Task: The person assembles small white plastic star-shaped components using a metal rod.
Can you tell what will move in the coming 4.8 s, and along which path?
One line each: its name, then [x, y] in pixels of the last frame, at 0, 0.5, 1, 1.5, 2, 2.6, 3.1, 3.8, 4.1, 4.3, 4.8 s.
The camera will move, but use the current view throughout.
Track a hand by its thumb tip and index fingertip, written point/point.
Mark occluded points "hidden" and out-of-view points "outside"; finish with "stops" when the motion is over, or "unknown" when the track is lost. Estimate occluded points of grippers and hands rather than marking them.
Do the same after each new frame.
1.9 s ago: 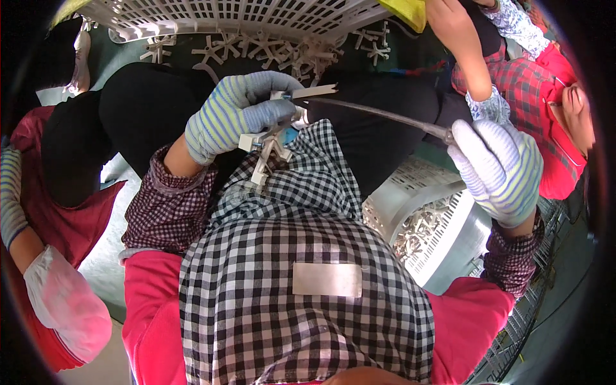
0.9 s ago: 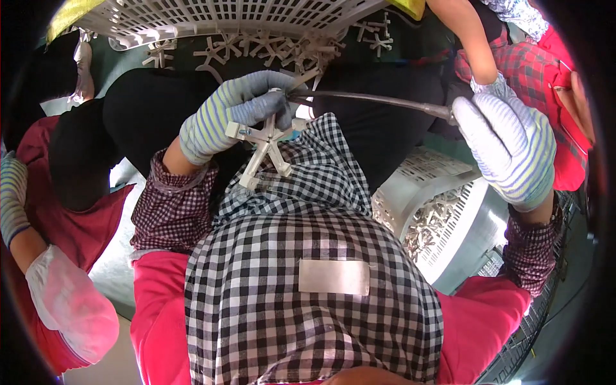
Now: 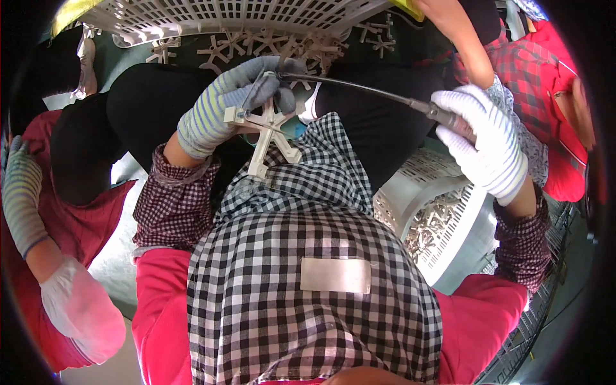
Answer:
white plastic star-shaped component: [269, 124] [268, 141] [265, 155] [266, 156] [269, 159] [275, 104] [270, 93] [274, 77] [270, 69] [272, 71] [276, 72]
long metal rod screwdriver: [397, 98] [392, 113] [389, 120] [387, 127] [384, 135] [337, 73] [339, 15] outside outside outside hidden
left hand: [274, 80]/[299, 67] [285, 117]/[296, 95] [286, 127]/[296, 113] [287, 122]/[296, 109] [287, 129]/[296, 116] [281, 80]/[259, 13] [246, 81]/[262, 68] [254, 56]/[288, 41] [250, 46]/[280, 32] [253, 49]/[283, 35] [270, 49]/[283, 24]
right hand: [449, 135]/[440, 101] [456, 143]/[441, 118] [451, 144]/[438, 121] [444, 155]/[431, 129] [439, 165]/[424, 143] [337, 77]/[331, 57] [318, 24]/[324, 20] outside outside outside outside

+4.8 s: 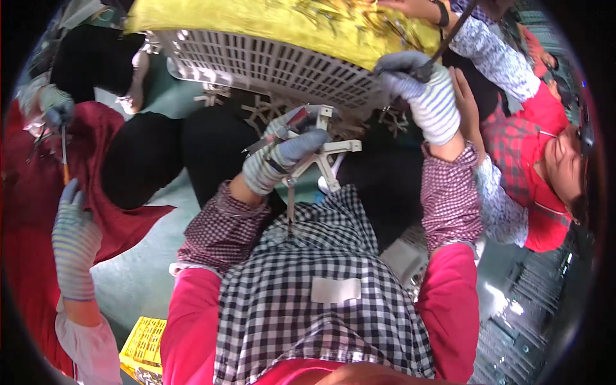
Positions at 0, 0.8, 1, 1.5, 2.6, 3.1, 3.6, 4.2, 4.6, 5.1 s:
white plastic star-shaped component: [320, 150] [320, 171] [320, 173] [317, 177] [325, 190] [333, 206] [322, 202] [321, 200] [325, 195] [320, 187]
long metal rod screwdriver: [445, 45] [383, 90] [381, 90] [376, 92] [367, 110] [375, 115] [360, 120] [358, 116] [416, 131] [412, 185]
V-shaped metal spring clip: hidden [354, 143] [355, 146] [355, 146] [360, 165] [366, 173] [353, 175] [351, 170] [347, 170] [337, 163]
left hand: [320, 134]/[329, 114] [333, 156]/[338, 137] [331, 156]/[338, 140] [332, 161]/[338, 144] [327, 219]/[349, 148] [315, 204]/[355, 158] [339, 171]/[344, 163] [341, 176]/[349, 159] [335, 170]/[344, 157] [327, 163]/[336, 151]
right hand: [387, 75]/[382, 66] [352, 143]/[346, 130] [353, 145]/[345, 132] [352, 145]/[344, 135] [355, 163]/[347, 150] [361, 170]/[354, 160] [354, 172]/[346, 161] [351, 164]/[348, 142] [409, 132]/[399, 93] [415, 229]/[426, 198]

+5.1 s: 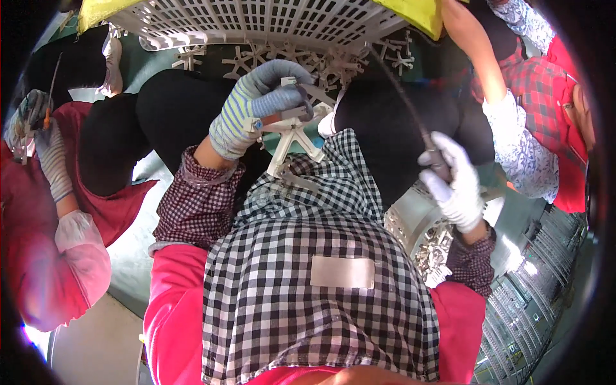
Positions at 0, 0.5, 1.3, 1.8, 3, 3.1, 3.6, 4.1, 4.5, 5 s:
white plastic star-shaped component: [292, 129] [292, 125] [294, 132] [298, 131] [290, 155] [290, 156] [294, 158] [292, 167] [292, 177] [290, 158]
long metal rod screwdriver: [417, 117] [402, 120] [416, 113] [421, 110] [415, 121] [414, 125] [404, 142] [399, 142] [389, 157] [404, 121]
V-shaped metal spring clip: [310, 95] [312, 96] [317, 100] [315, 87] [321, 109] [322, 111] [323, 115] [322, 123] [319, 141] [317, 117]
left hand: [295, 96]/[307, 81] [296, 89]/[303, 77] [308, 106]/[314, 91] [306, 97]/[313, 85] [311, 123]/[319, 114] [313, 128]/[323, 119] [314, 132]/[320, 125] [314, 142]/[320, 132] [308, 150]/[316, 139] [311, 127]/[324, 112]
right hand: [426, 174]/[436, 134] [449, 154]/[447, 131] [482, 144]/[473, 122] [474, 146]/[468, 111] [478, 145]/[457, 117] [477, 147]/[454, 121] [448, 177]/[441, 162] [458, 166]/[433, 137] [430, 171]/[419, 164] [467, 138]/[437, 112]

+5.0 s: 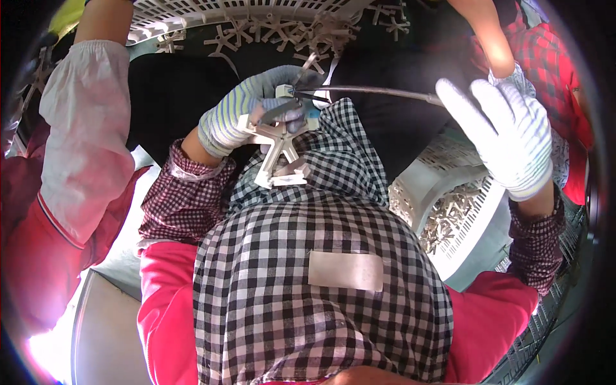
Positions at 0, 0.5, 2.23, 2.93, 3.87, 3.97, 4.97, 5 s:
white plastic star-shaped component: [280, 139] [281, 150] [287, 91] [295, 76] [285, 73] [287, 76] [289, 91] [289, 91]
long metal rod screwdriver: [409, 94] [399, 121] outside outside outside outside outside outside
V-shaped metal spring clip: [308, 91] [303, 105] hidden [232, 84] [234, 86] [239, 86] [273, 75] [273, 75]
V-shaped metal spring clip: hidden hidden hidden hidden [324, 37] [322, 44] [332, 48] [331, 48]
left hand: [301, 103]/[317, 84] [301, 128]/[305, 111] [298, 102]/[298, 51] [297, 73]/[307, 60] [294, 57]/[300, 19] [299, 63]/[300, 21] [306, 83]/[317, 43] [306, 84]/[319, 44]
right hand: [481, 116]/[448, 86] [456, 143]/[433, 115] [291, 38]/[284, 23] outside [329, 28]/[326, 22] [328, 34]/[322, 27] [319, 36]/[313, 26] [319, 32]/[310, 19]

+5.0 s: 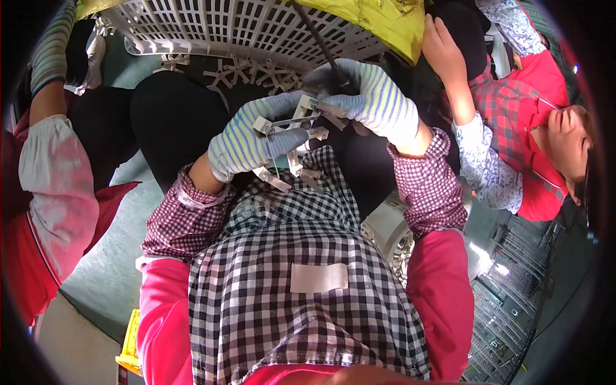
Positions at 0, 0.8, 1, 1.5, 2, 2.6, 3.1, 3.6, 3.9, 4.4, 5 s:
white plastic star-shaped component: [292, 141] [291, 166] [289, 167] [292, 168] [293, 168] [283, 158] [283, 156] [279, 154] [279, 152] [282, 152] [283, 197]
long metal rod screwdriver: [327, 53] [308, 81] [311, 82] [327, 83] [335, 85] [397, 140] [383, 163] [387, 155] [389, 149] [389, 153] [381, 181]
V-shaped metal spring clip: [281, 125] [287, 163] [283, 165] hidden hidden hidden hidden hidden hidden hidden hidden
V-shaped metal spring clip: [329, 111] [325, 141] [324, 139] [315, 136] [321, 135] [301, 125] [299, 127] [298, 125] [299, 123] [301, 125] [296, 162]
left hand: [307, 137]/[319, 105] [307, 137]/[309, 135] [309, 139]/[308, 130] [312, 145]/[312, 118] [310, 141]/[316, 123] [285, 127]/[294, 111] [288, 122]/[294, 111] [287, 121]/[294, 109] [286, 121]/[294, 108] [291, 123]/[297, 111] [287, 174]/[301, 157]
right hand: [324, 98]/[316, 84] [321, 135]/[310, 121] [320, 134]/[309, 121] [320, 135]/[312, 117] [319, 130]/[314, 104] [388, 182]/[393, 137] [421, 195]/[422, 177] [428, 185]/[427, 166] [434, 180]/[432, 160] [439, 178]/[433, 160] [424, 200]/[424, 183]

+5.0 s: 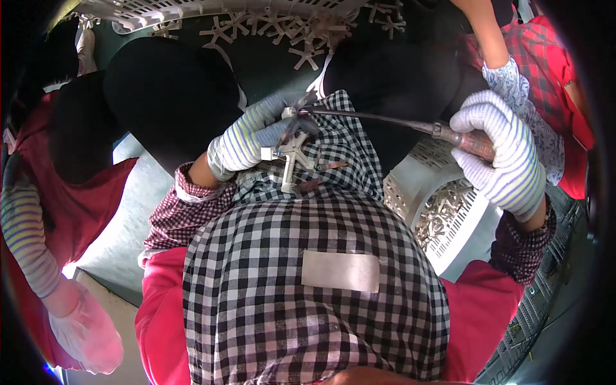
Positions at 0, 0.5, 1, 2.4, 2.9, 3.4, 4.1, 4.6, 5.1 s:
white plastic star-shaped component: [292, 151] [289, 150] [290, 148] [287, 150] [287, 152] [283, 116] [238, 47] [265, 33] [274, 42]
long metal rod screwdriver: [412, 124] [405, 121] [404, 113] [393, 113] [378, 137] [374, 26] outside outside outside
V-shaped metal spring clip: [304, 108] [305, 103] [303, 103] [300, 104] [300, 103] [252, 78] [148, 51] [166, 51] [217, 45]
left hand: [294, 123]/[310, 102] [293, 119]/[308, 105] [294, 120]/[311, 105] [299, 119]/[307, 104] [296, 122]/[308, 104] [288, 90]/[273, 31] [212, 13]/[257, 12] outside [291, 17]/outside
right hand: [467, 151]/[467, 127] [462, 147]/[454, 122] [458, 133]/[455, 107] [440, 137]/[410, 95] [418, 155]/[400, 139] [326, 67]/[317, 64] outside outside outside

